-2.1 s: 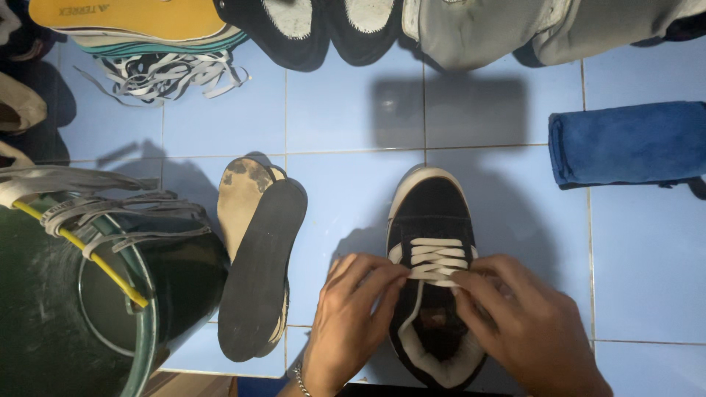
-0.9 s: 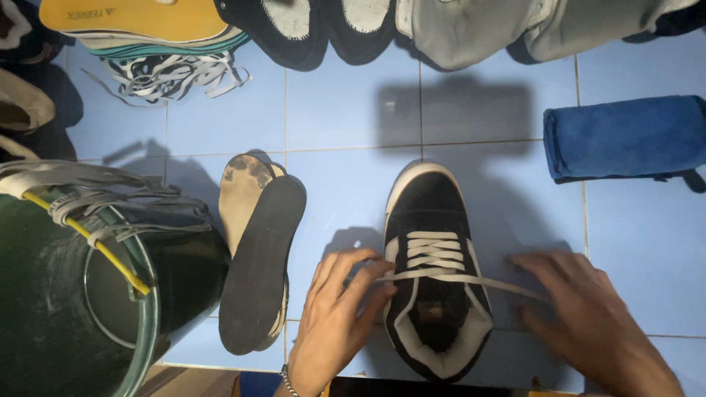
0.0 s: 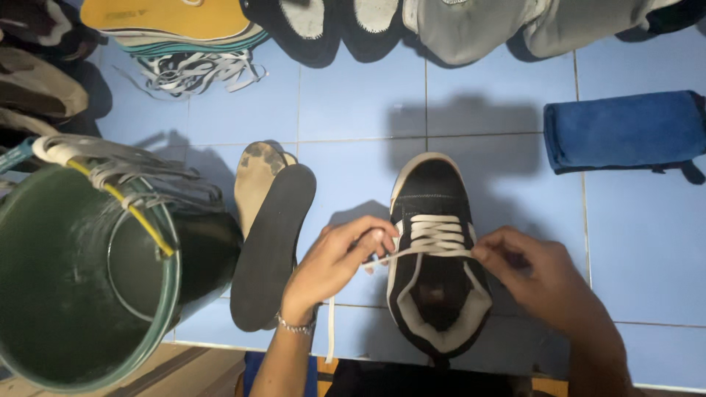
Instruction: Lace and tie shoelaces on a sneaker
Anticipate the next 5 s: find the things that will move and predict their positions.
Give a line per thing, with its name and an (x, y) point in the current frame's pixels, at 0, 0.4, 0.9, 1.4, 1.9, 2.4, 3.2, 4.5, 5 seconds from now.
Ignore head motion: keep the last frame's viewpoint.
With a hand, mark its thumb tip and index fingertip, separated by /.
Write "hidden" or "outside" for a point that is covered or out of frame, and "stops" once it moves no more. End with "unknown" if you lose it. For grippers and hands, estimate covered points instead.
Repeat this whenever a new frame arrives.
black and white sneaker: (437, 256) (437, 256) (436, 256) (436, 243) (441, 203) (446, 199) (448, 192) (441, 198) (441, 213)
white shoelace: (437, 243) (437, 245) (435, 249) (435, 238) (439, 191) (441, 183) (446, 177) (437, 172) (438, 188)
left hand: (381, 231)/(398, 239) (393, 251)/(396, 246) (392, 246)/(392, 244) (385, 250)/(403, 228) (390, 203)/(402, 193) (403, 194)/(408, 179) (415, 158)/(416, 110) (409, 151)/(417, 121) (404, 158)/(417, 129)
right hand: (480, 253)/(474, 259) (493, 257)/(484, 251) (475, 261)/(468, 248) (468, 286)/(464, 248) (476, 199)/(471, 193) (472, 192)/(482, 202) (469, 152)/(476, 108) (479, 171)/(460, 162) (473, 191)/(465, 175)

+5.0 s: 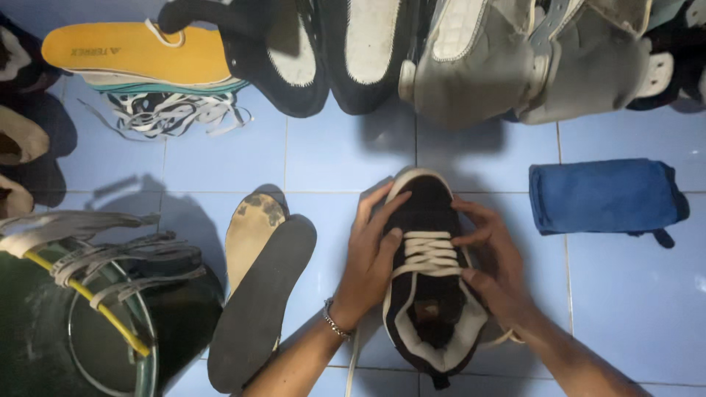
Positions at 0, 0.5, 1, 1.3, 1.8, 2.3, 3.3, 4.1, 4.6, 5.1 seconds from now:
black and white sneaker: (430, 272) (431, 270) (430, 276) (431, 279) (429, 275) (429, 275) (429, 275) (432, 281) (429, 290) (428, 304)
left hand: (396, 226)/(408, 194) (427, 272)/(424, 231) (439, 355)/(442, 310) (435, 372)/(440, 322) (515, 379)/(531, 350) (511, 351)/(520, 316) (506, 375)/(569, 358) (385, 333)/(384, 280) (370, 311)/(366, 281) (372, 288)/(372, 266)
right hand: (465, 266)/(456, 245) (459, 284)/(460, 268) (494, 334)/(488, 309) (492, 340)/(489, 314) (534, 361)/(523, 344) (556, 358)/(558, 359) (596, 390)/(607, 376) (464, 321)/(469, 283) (409, 383)/(420, 358) (470, 377)/(456, 354)

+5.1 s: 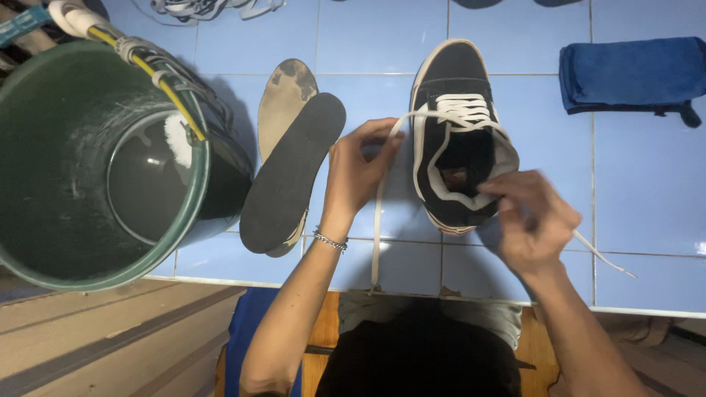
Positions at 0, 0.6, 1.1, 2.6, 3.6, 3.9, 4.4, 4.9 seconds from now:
white shoelace: (462, 114) (461, 113) (462, 109) (462, 107) (468, 95) (471, 90) (476, 76) (474, 87)
left hand: (401, 144)/(402, 123) (415, 127)/(420, 118) (422, 110)/(433, 109) (411, 131)/(415, 125) (429, 53)/(429, 55) (442, 39)/(442, 41) (449, 26)/(448, 27) (457, 67)/(450, 66)
right hand: (501, 195)/(485, 190) (498, 113)/(487, 115) (502, 118)/(493, 122) (398, 178)/(415, 177) (449, 206)/(463, 221) (469, 213)/(478, 242) (502, 226)/(488, 228) (530, 108)/(542, 109)

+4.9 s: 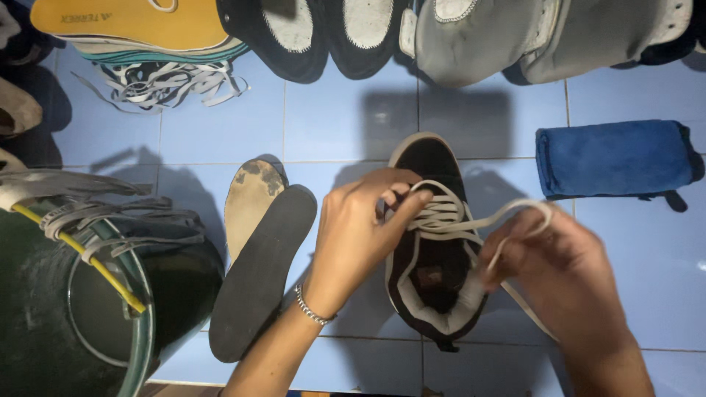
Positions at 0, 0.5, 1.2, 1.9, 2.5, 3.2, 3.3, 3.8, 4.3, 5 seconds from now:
white shoelace: (441, 217) (436, 211) (431, 205) (422, 199) (424, 199) (425, 204) (426, 204) (434, 210) stops
left hand: (423, 193)/(418, 185) (407, 243)/(385, 209) (410, 266)/(404, 258) (404, 264)/(403, 262) (407, 268)/(402, 270) (404, 263)/(400, 266) (406, 266)/(402, 266) (407, 261)/(403, 266) (409, 263)/(403, 264) (422, 234)/(410, 213)
right hand: (500, 252)/(513, 251) (577, 188)/(593, 180) (421, 229)/(436, 227) (410, 240)/(416, 236) (407, 247)/(412, 246) (423, 253)/(405, 239) (425, 254)/(408, 236) (426, 252)/(433, 245) (424, 248)/(427, 244) (424, 254)/(434, 256)

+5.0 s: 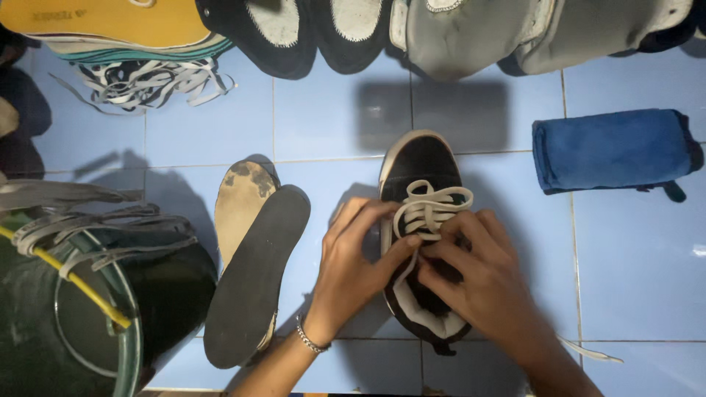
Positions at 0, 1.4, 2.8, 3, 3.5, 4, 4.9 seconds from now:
white shoelace: (428, 212) (421, 215) (418, 217) (417, 218) (422, 227) stops
left hand: (417, 235)/(403, 213) (379, 189)/(381, 189) (367, 215)/(370, 217) (355, 216)/(367, 219) (374, 233)/(374, 233) (381, 252)/(376, 229) (406, 249)/(409, 235)
right hand: (419, 254)/(430, 257) (430, 268)/(438, 257) (431, 232)/(435, 220) (451, 222)/(455, 212) (465, 205)/(466, 203) (461, 216)/(464, 208) (432, 207)/(435, 191)

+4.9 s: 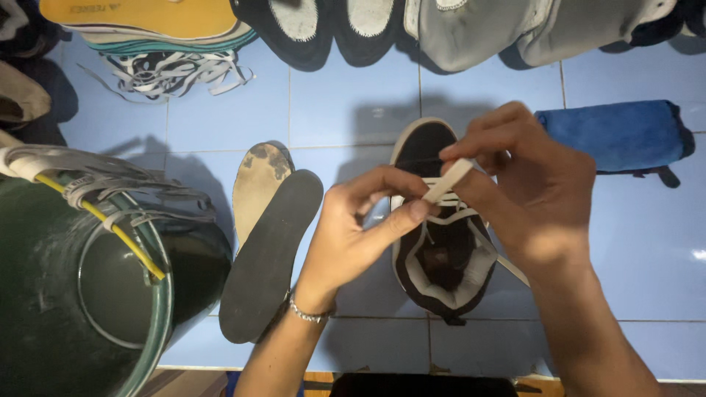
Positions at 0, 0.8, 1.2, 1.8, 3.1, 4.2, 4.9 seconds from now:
left hand: (424, 205)/(425, 196) (424, 177)/(434, 185) (419, 179)/(430, 185) (417, 176)/(426, 185) (416, 187)/(428, 188) (425, 191)/(441, 190) (432, 195)/(447, 194)
right hand: (447, 169)/(450, 152) (433, 230)/(437, 220) (425, 232)/(433, 225) (427, 237)/(445, 241) (424, 234)/(441, 239) (426, 242)/(442, 228) (426, 230)/(434, 229)

